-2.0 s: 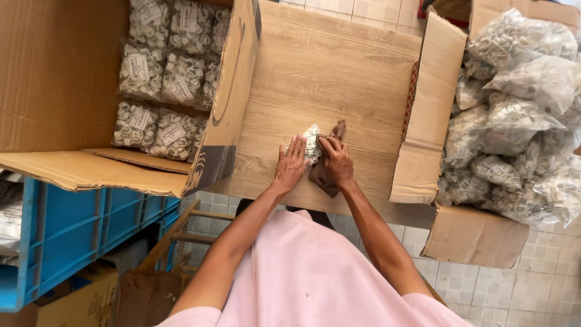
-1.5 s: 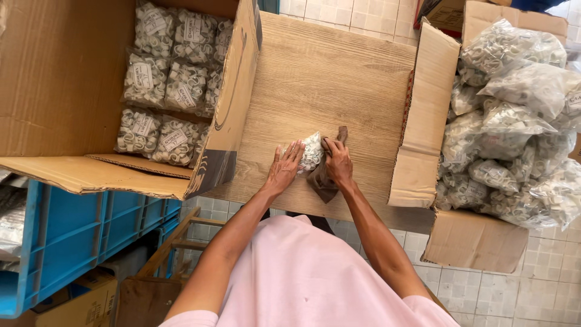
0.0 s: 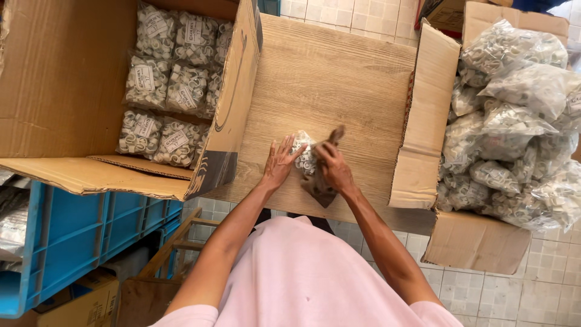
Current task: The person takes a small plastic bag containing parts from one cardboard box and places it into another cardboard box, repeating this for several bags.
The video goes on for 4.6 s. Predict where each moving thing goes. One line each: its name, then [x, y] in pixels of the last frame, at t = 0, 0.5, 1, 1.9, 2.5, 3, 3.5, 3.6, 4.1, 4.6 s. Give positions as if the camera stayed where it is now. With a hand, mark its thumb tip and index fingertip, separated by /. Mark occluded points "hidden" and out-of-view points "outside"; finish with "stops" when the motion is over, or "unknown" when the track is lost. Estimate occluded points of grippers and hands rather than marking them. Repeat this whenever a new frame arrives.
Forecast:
small clear bag of white clips: [303, 153] [304, 150] [302, 151] [301, 150] [297, 152] [301, 149] [304, 151] [307, 151] [304, 149] [319, 155]
brown cloth rag: [323, 173] [323, 178] [325, 173] [325, 166] [317, 162] [318, 171] [323, 167] [330, 169] [335, 172] [335, 172]
left hand: [289, 158]/[306, 145] [313, 170]/[301, 144] [312, 169]/[301, 143] [307, 170]/[298, 143] [303, 169]/[302, 147] [305, 170]/[302, 147] [305, 171]/[295, 142] [304, 173]/[295, 143] [300, 182]/[299, 154] [303, 162]/[306, 151]
right hand: [323, 165]/[316, 149] [325, 166]/[321, 151] [324, 158]/[320, 143] [319, 148]/[315, 134] [310, 143]/[300, 135] [313, 165]/[305, 148] [318, 153]/[310, 138] [332, 158]/[326, 141] [306, 150]/[320, 144] [332, 169]/[331, 138]

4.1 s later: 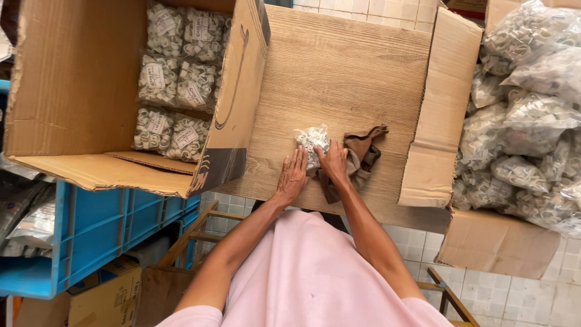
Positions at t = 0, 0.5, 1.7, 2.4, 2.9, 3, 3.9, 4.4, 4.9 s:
small clear bag of white clips: [312, 145] [323, 153] [168, 24] [157, 93] [163, 142] [166, 144] [153, 135] stops
left hand: [308, 178]/[307, 150] [308, 160]/[311, 148] outside [155, 60]/[151, 74] [170, 110]/[172, 116] [168, 113]/[172, 118] [149, 88]/[143, 56] [343, 190]/[349, 173] [473, 204]/[494, 202]
right hand: [314, 147]/[328, 140] [335, 167]/[335, 135] [180, 40]/[191, 31] [153, 97]/[183, 91] [145, 145]/[162, 146] [147, 147]/[163, 147] [171, 99]/[155, 67] [356, 184]/[359, 166] [486, 230]/[497, 220]

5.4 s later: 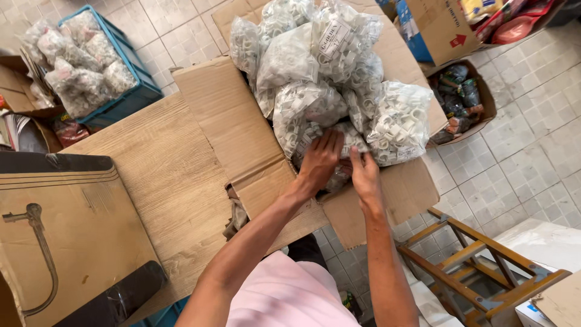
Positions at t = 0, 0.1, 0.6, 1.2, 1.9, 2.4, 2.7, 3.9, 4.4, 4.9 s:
small clear bag of white clips: [348, 142] [344, 144] [343, 179] [193, 252] [196, 231] [196, 232] [196, 232] [202, 230] [198, 228] [199, 226]
brown cloth rag: [236, 216] [236, 216] [236, 216] [236, 216] [222, 224] [238, 220] [225, 233] [211, 232] [205, 239] [203, 241]
left hand: [336, 145]/[341, 132] [335, 148]/[339, 136] [323, 196]/[334, 186] [180, 277]/[182, 270] [193, 253]/[183, 237] [194, 253]/[183, 238] [196, 251]/[181, 231] [192, 250]/[189, 226] [210, 244]/[187, 228] [205, 248]/[190, 227]
right hand: [354, 146]/[361, 145] [361, 145]/[352, 148] [347, 180]/[357, 168] [168, 270]/[179, 241] [230, 230]/[225, 209] [243, 217]/[227, 188] [236, 220]/[220, 212] [220, 219]/[202, 210] [214, 230]/[191, 223] [212, 238]/[187, 230]

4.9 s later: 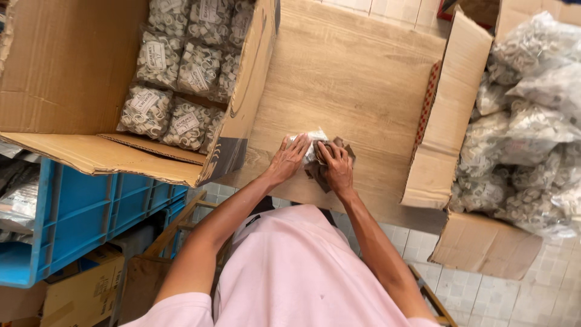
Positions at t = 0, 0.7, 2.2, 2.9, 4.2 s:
small clear bag of white clips: [311, 145] [309, 147] [312, 149] [318, 147] [323, 145]
brown cloth rag: [330, 163] [329, 163] [338, 168] [345, 170] [347, 171]
left hand: [301, 166]/[310, 141] [300, 165]/[312, 142] [296, 164]/[313, 142] [297, 153]/[321, 141] [318, 143]/[320, 128]
right hand: [329, 165]/[319, 143] [330, 158]/[320, 138] [329, 164]/[322, 150] [353, 165]/[347, 145] [353, 161]/[342, 147]

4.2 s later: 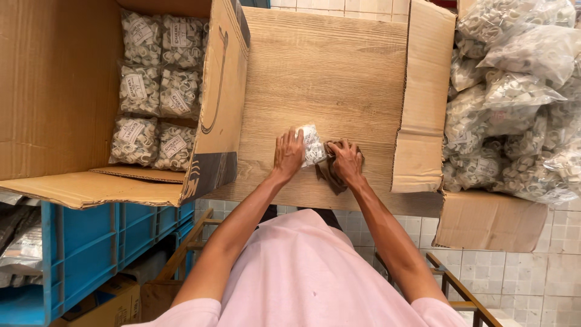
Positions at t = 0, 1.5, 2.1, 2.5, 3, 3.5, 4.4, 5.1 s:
brown cloth rag: [337, 167] [332, 152] [336, 161] [335, 162] [334, 168] [339, 154] [342, 161] [337, 159]
left hand: [303, 145]/[302, 130] [307, 161]/[310, 129] [305, 162]/[311, 130] [305, 161]/[309, 129] [297, 159]/[303, 140] [322, 159]/[309, 136] [298, 147]/[306, 128] [305, 153]/[303, 127]
right hand: [341, 157]/[328, 145] [328, 154]/[317, 129] [328, 166]/[318, 144] [329, 159]/[315, 135] [337, 162]/[325, 141] [340, 145]/[326, 128] [343, 153]/[333, 135] [342, 151]/[328, 132]

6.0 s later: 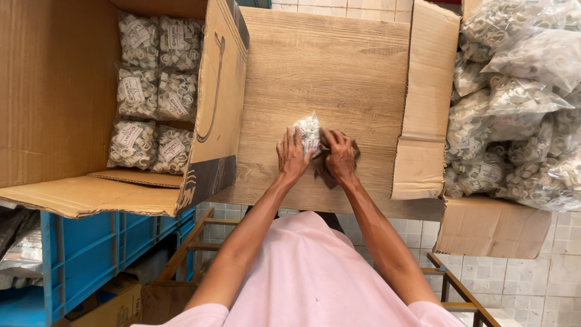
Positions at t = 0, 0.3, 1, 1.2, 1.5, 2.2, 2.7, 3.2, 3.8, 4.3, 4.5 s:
brown cloth rag: [333, 161] [339, 155] [331, 158] [331, 162] [334, 160] [326, 152] [327, 156] [323, 160] [318, 159] [312, 161] [309, 163]
left hand: [315, 150]/[298, 127] [311, 152]/[301, 124] [302, 153]/[310, 125] [299, 152]/[312, 125] [300, 153]/[311, 125] [303, 153]/[297, 128] [305, 157]/[299, 134] [300, 151]/[291, 127] [286, 151]/[297, 127] [287, 150]/[294, 128] [288, 147]/[294, 132]
right hand: [336, 153]/[323, 130] [337, 148]/[326, 128] [332, 146]/[321, 131] [329, 154]/[319, 135] [331, 148]/[325, 126] [332, 146]/[323, 127] [324, 145]/[313, 128] [318, 157]/[306, 138] [319, 140]/[309, 128] [311, 141]/[301, 126] [299, 154]/[291, 135]

